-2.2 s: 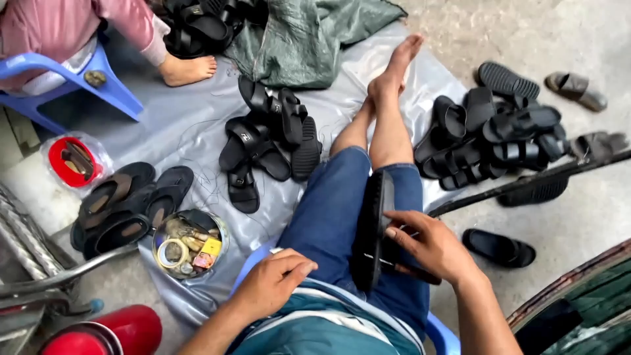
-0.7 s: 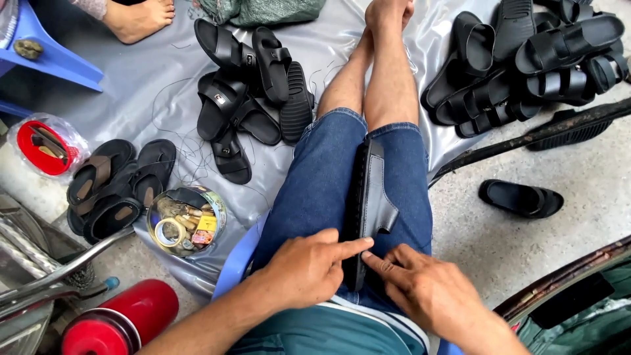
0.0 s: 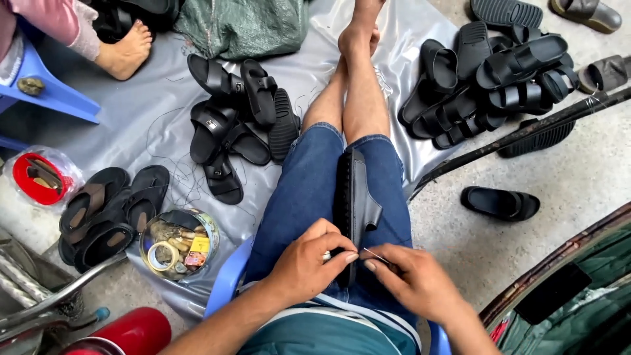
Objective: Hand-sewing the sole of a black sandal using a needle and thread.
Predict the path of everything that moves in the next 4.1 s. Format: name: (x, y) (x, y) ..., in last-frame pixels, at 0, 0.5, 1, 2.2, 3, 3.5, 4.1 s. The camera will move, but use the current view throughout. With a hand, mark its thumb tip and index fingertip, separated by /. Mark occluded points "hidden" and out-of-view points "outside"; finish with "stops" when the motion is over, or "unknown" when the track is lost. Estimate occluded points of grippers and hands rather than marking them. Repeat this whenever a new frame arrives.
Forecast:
black sandal: (355, 215) (353, 208) (351, 209) (351, 209) (351, 209) (353, 200) (353, 201)
sewing awl needle: (378, 256) (366, 261) (380, 260) (369, 248) (385, 271) (363, 249) (364, 249)
black sewing thread: (359, 253) (350, 262) (333, 258) (333, 255) (313, 246) hidden hidden
left hand: (348, 258)/(351, 254) (340, 281)/(341, 276) (320, 267)/(328, 243) (332, 275)/(325, 228) (269, 240)/(276, 242) (337, 268)/(331, 247) (339, 266)/(336, 253)
right hand: (372, 269)/(365, 255) (371, 274)/(370, 274) (388, 263)/(381, 237) (359, 251)/(359, 246) (381, 287)/(384, 279) (384, 266)/(356, 247) (385, 264)/(357, 247)

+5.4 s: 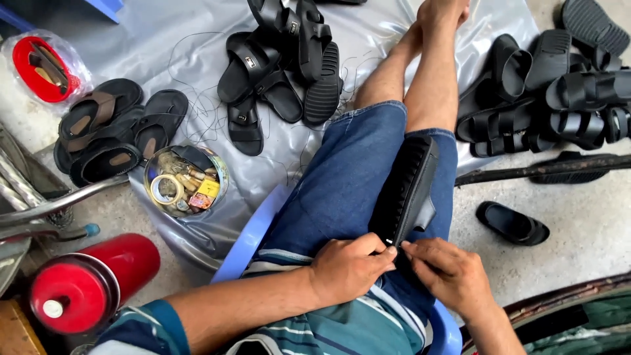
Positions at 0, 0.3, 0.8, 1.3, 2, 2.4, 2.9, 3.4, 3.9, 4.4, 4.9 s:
sewing awl needle: (403, 248) (400, 248) (395, 252) (434, 260) (412, 252) (398, 252) (403, 256) (407, 259) (401, 248) (405, 254) (399, 248)
black sewing thread: (386, 247) (379, 246) (376, 242) (404, 252) (388, 255) (384, 251) (395, 256) (368, 244) (374, 246) (362, 238) hidden
left hand: (389, 266)/(394, 254) (365, 258)/(369, 253) (366, 241)/(374, 229) (364, 254)/(387, 244) (372, 262)/(378, 258) (372, 261)/(377, 256) (365, 272)/(371, 269) (350, 248)/(359, 235) (363, 270)/(376, 244) (332, 233)/(346, 221) (373, 265)/(372, 241)
right hand: (415, 263)/(408, 249) (412, 266)/(403, 249) (403, 271)/(395, 255) (452, 292)/(423, 254) (400, 263)/(403, 267) (392, 268)/(398, 272) (447, 268)/(443, 268) (400, 261)/(400, 252) (392, 248)/(391, 238) (401, 267)/(398, 244) (419, 270)/(392, 244)

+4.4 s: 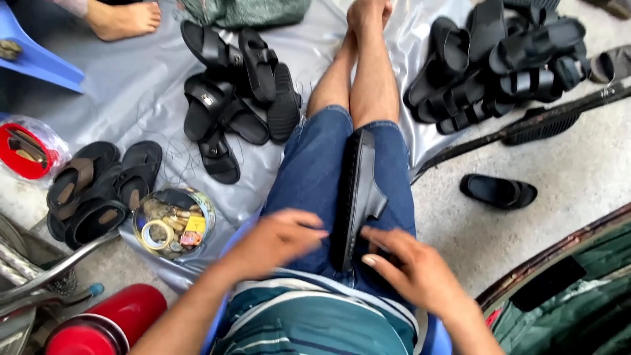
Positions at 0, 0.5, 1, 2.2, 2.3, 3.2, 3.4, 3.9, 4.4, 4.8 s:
sewing awl needle: (375, 247) (370, 242) (366, 240) (367, 238) (367, 237) (376, 238) (405, 227) (381, 214) (378, 219) (377, 223)
black sewing thread: (333, 240) hidden hidden (352, 238) (347, 240) (367, 234) (378, 226) (364, 219) (375, 218) (343, 219)
left hand: (303, 241)/(316, 227) (346, 264)/(341, 240) (344, 259)/(339, 240) (349, 257)/(353, 244) (334, 251)/(337, 247) (335, 240)/(364, 226) (353, 247)/(361, 224) (354, 224)/(356, 221) (347, 239)/(351, 234) (326, 232)/(333, 222)
right hand: (373, 261)/(368, 238) (392, 259)/(362, 240) (389, 256)/(360, 236) (379, 247)/(371, 238) (379, 247)/(372, 239) (402, 255)/(374, 231) (430, 247)/(398, 223) (376, 229)/(369, 227) (428, 211)/(420, 207) (375, 230)/(376, 222)

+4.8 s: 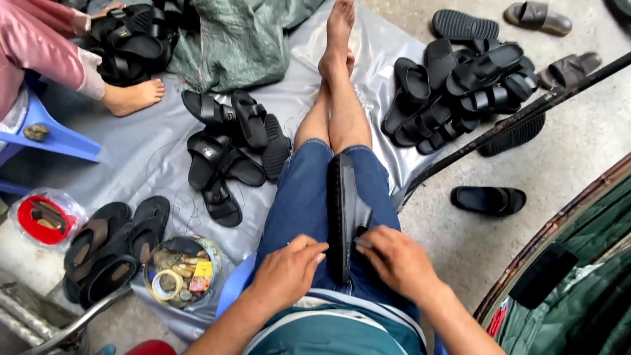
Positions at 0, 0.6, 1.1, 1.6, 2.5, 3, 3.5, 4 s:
sewing awl needle: (364, 244) (367, 242) (352, 245) (354, 249) (351, 249) (349, 248) (344, 250) (357, 251)
black sewing thread: (333, 245) (338, 243) (311, 239) hidden hidden (336, 251) (332, 257) (339, 251)
left hand: (319, 259)/(325, 249) (324, 260)/(339, 241) (283, 238)/(277, 223) (336, 270)/(329, 254) (335, 269)/(332, 255) (339, 269)/(337, 256) (323, 268)/(333, 264) (317, 258)/(346, 240)
right hand: (363, 250)/(363, 243) (359, 246)/(358, 242) (372, 258)/(349, 242) (376, 254)/(349, 247) (370, 261)/(349, 247) (359, 253)/(355, 248) (358, 261)/(347, 250) (377, 269)/(352, 245)

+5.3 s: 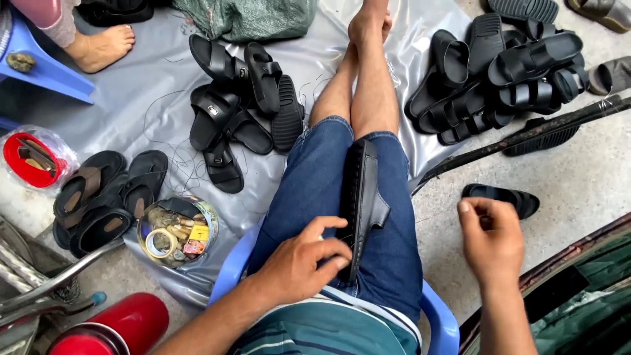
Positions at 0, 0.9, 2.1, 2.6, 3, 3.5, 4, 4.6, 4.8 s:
black sandal: (362, 209) (367, 223) (367, 223) (367, 223) (367, 223) (360, 216) (357, 222) (358, 220) (351, 216)
sewing awl needle: hidden hidden (386, 224) (392, 229) (406, 220) (385, 222) (382, 225) (380, 242) (365, 240)
black sewing thread: (394, 229) (396, 243) (349, 231) hidden hidden hidden hidden hidden hidden
left hand: (335, 263)/(343, 252) (327, 249)/(333, 248) (332, 237)/(348, 227) (256, 205)/(257, 206) (308, 230)/(307, 202) (368, 268)/(346, 208) (347, 281)/(338, 225) (350, 258)/(335, 218) (341, 255)/(332, 220)
right hand: (458, 213)/(457, 207) (600, 228)/(603, 218) (375, 222)/(380, 224) (386, 249)/(392, 244) (398, 239)/(402, 239) (375, 241)/(376, 239) (369, 241)/(371, 234) (382, 257)/(384, 234) (363, 260)/(367, 229)

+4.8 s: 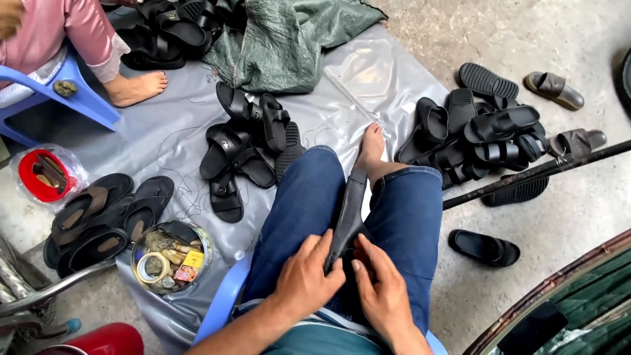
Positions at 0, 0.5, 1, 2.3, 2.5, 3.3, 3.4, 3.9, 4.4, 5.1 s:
sewing awl needle: (359, 250) (401, 245) (365, 263) (365, 266) (365, 268) (361, 271) (361, 270) (352, 270) (400, 267) (362, 271)
black sewing thread: hidden hidden hidden hidden hidden (346, 275) (335, 274) (331, 265) (370, 267) (345, 274)
left hand: (337, 266)/(330, 233) (335, 286)/(332, 249) (342, 291)/(338, 263) (340, 291)/(338, 267) (341, 290)/(341, 269) (336, 290)/(342, 276) (313, 282)/(319, 277) (320, 268)/(325, 250) (337, 282)/(350, 260) (339, 291)/(341, 286)
right hand: (357, 269)/(361, 241) (392, 261)/(390, 230) (381, 277)/(359, 260) (387, 283)/(359, 263) (385, 283)/(361, 264) (373, 281)/(369, 273) (374, 283)/(367, 270) (367, 285)/(355, 271) (420, 289)/(392, 261) (366, 278)/(366, 273)

